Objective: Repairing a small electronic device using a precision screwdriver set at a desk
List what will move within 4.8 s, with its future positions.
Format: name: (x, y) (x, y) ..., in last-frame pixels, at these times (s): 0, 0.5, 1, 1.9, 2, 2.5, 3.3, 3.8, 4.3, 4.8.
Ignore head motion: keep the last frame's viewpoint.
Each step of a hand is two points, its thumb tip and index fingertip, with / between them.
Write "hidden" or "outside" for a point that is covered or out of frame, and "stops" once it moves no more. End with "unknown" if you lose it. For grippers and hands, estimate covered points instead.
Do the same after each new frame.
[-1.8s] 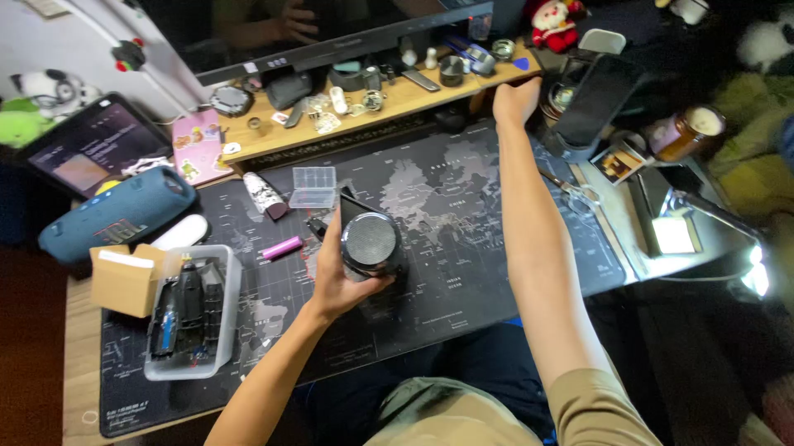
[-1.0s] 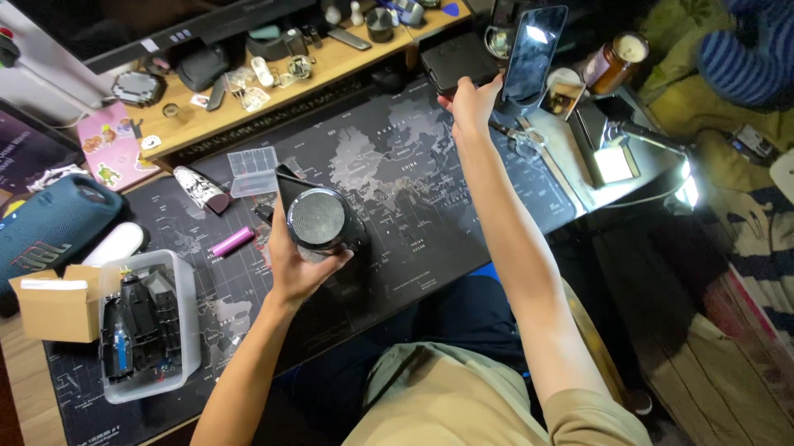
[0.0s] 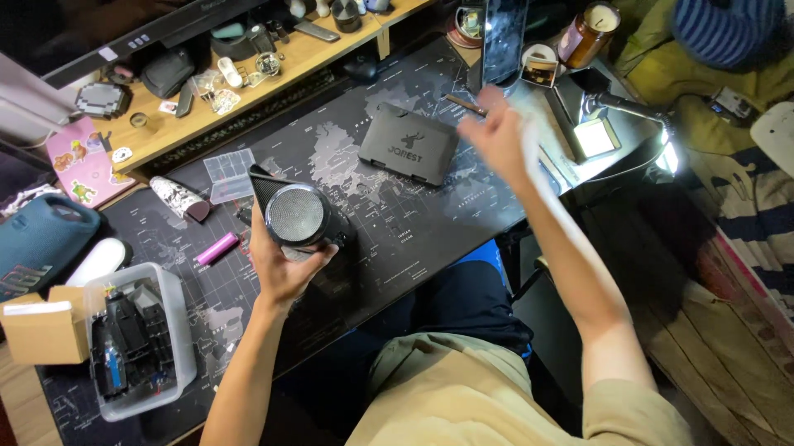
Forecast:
black cylindrical device with mesh top: (305, 218) (264, 177) stops
black JOREST tool case: (409, 144) (409, 144) (403, 148) (410, 239) (410, 240) (397, 222) (380, 138) (381, 123) (379, 117) (384, 122)
left hand: (335, 245)/(258, 185) (287, 203)/(231, 150) (349, 252)/(284, 201) (416, 289)/(414, 264) (417, 291)/(414, 264) (371, 262)/(346, 252) (358, 147)/(363, 164) (353, 140)/(344, 154) (373, 183)/(363, 168) (385, 179)/(377, 172)
right hand: (460, 129)/(481, 136) (467, 61)/(547, 6) (421, 189)/(409, 154) (440, 284)/(420, 262) (439, 284)/(418, 262) (418, 260)/(407, 240) (393, 179)/(385, 158) (394, 164)/(385, 146) (408, 57)/(407, 59) (399, 52)/(405, 55)

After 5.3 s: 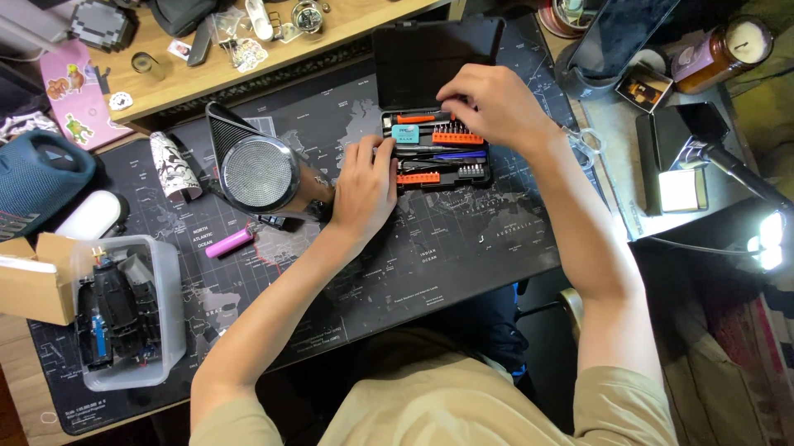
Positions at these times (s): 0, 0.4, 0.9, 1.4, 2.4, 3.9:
black JOREST tool case: (435, 128) (437, 129) (440, 131) (440, 131) (444, 134) (449, 141)
orange and black screwdriver: (422, 119) (425, 120) (454, 78) (485, 101) (526, 82) (531, 105)
orange bit holder strip: (458, 136) (458, 136) (458, 136) (458, 136) (473, 76) (479, 118)
left hand: (390, 161)/(391, 142) (392, 159)/(388, 133) (444, 271)/(480, 263) (518, 287)/(524, 286) (451, 147)/(422, 145) (439, 139)/(430, 134)
right hand: (444, 103)/(441, 100) (448, 116)/(449, 112) (469, 69)/(465, 69) (451, 120)/(453, 121) (486, 78)/(481, 83) (489, 144)/(480, 137)

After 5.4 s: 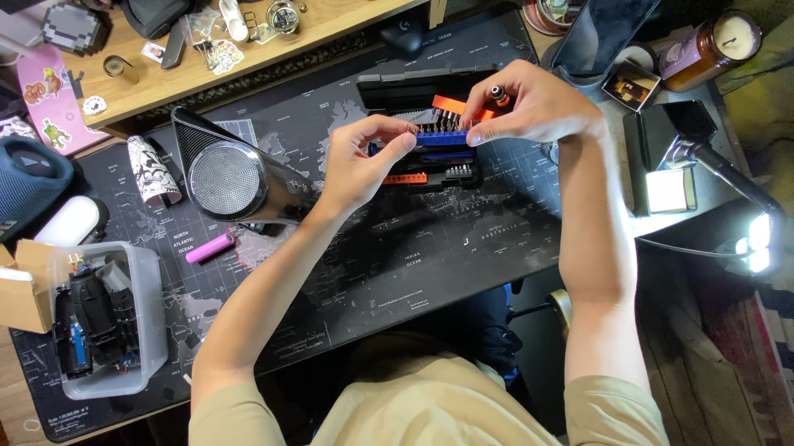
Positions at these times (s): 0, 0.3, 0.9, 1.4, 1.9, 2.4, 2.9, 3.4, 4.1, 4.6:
orange and black screwdriver: (496, 95) (498, 96) (487, 110) (481, 111) (482, 107) (480, 108) (480, 106) (468, 117) (476, 118) (468, 114)
blue bit holder strip: (440, 138) (440, 139) (434, 150) (439, 154) (436, 151) (436, 152) (435, 149) (428, 145) (435, 142) (445, 139)
left hand: (414, 138)/(415, 132) (411, 137)/(417, 135) (409, 148)/(403, 152) (412, 157)/(407, 160) (414, 153)/(402, 153) (413, 152)/(402, 153) (413, 145)/(408, 156) (405, 133)/(399, 143) (410, 128)/(403, 131) (425, 139)/(417, 138)
right hand: (463, 141)/(465, 135) (465, 143)/(468, 136) (456, 147)/(461, 144) (452, 141)/(463, 146) (451, 135)/(467, 144) (451, 139)/(465, 145) (448, 134)/(463, 143) (443, 141)/(454, 144) (458, 137)/(461, 131) (462, 131)/(472, 125)

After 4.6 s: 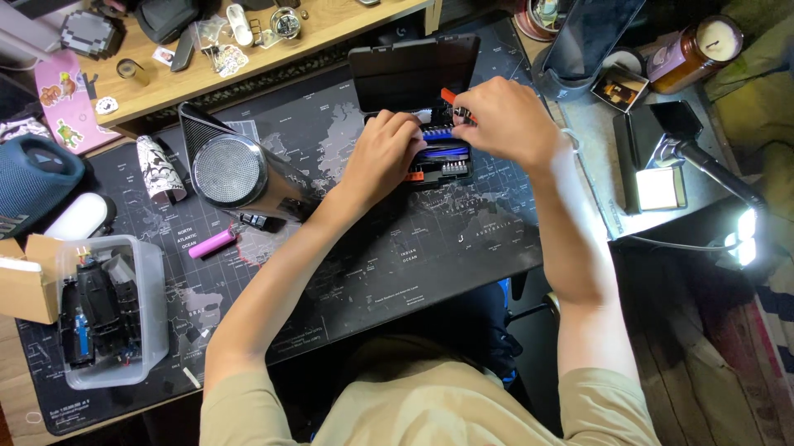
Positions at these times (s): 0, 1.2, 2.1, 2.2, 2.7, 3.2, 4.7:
orange and black screwdriver: (463, 114) (470, 98) (455, 102) (449, 112) (440, 114) (352, 221) (275, 189)
orange bit holder strip: (450, 98) (442, 106) (441, 128) (439, 133) (428, 144) (428, 144) hidden
left hand: (422, 139)/(414, 137) (426, 139)/(417, 137) (425, 154)/(429, 160) (446, 221)/(462, 212) (454, 391)/(454, 389) (330, 229)/(331, 227) (284, 216)/(190, 158)
right hand: (457, 130)/(467, 125) (452, 111)/(442, 96) (438, 111)/(426, 108) (439, 119)/(428, 119) (415, 118)/(412, 120) (361, 226)/(331, 210) (297, 197)/(282, 107)

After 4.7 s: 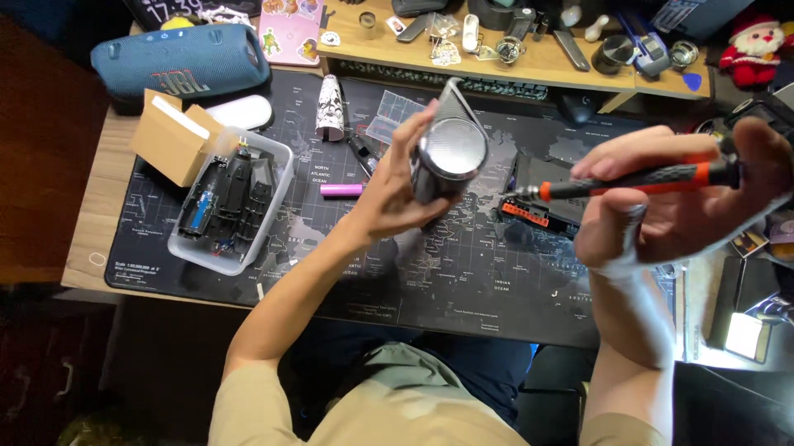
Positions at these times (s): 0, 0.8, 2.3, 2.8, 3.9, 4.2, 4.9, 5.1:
black cylindrical device with mesh top: (444, 159) (451, 210) (431, 214) stops
orange and black screwdriver: (627, 181) (573, 193) (504, 199) (503, 198) (494, 196) (518, 195) (489, 196) (489, 194)
left hand: (456, 199)/(430, 117) (456, 245)/(472, 167) (451, 212)/(453, 159) (452, 208)/(453, 159) (444, 178)/(453, 156) stops
right hand: (625, 194)/(744, 132) (574, 198)/(606, 183) (507, 208)/(530, 219) (508, 209)/(523, 211) (503, 227)/(507, 232) (512, 195)/(508, 189) (509, 219)/(493, 201) (509, 213)/(497, 200)

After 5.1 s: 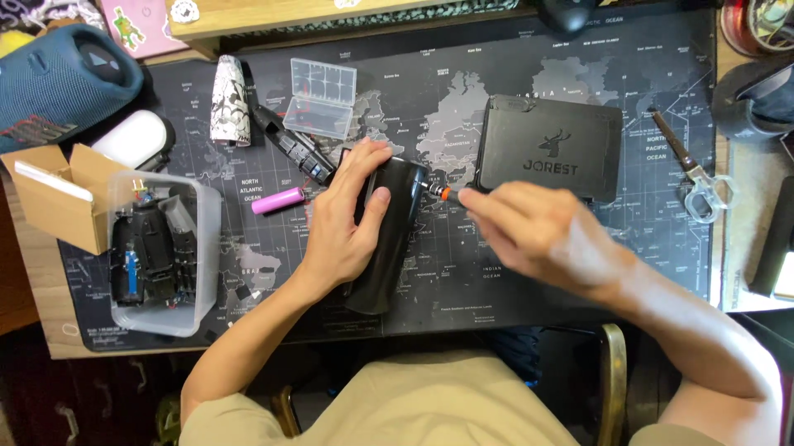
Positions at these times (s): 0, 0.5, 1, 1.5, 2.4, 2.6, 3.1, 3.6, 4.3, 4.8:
orange and black screwdriver: (449, 195) (448, 195) (443, 188) (428, 177) (428, 184) hidden hidden hidden hidden (456, 203)
right hand: (479, 214)/(460, 203) (481, 220)/(458, 203) (485, 200)/(462, 185) (491, 201)/(431, 178) (479, 207)/(435, 194) (472, 195)/(432, 177) (461, 189)/(432, 179) (460, 194)/(425, 177) (468, 205)/(436, 194) (471, 208)/(436, 204)

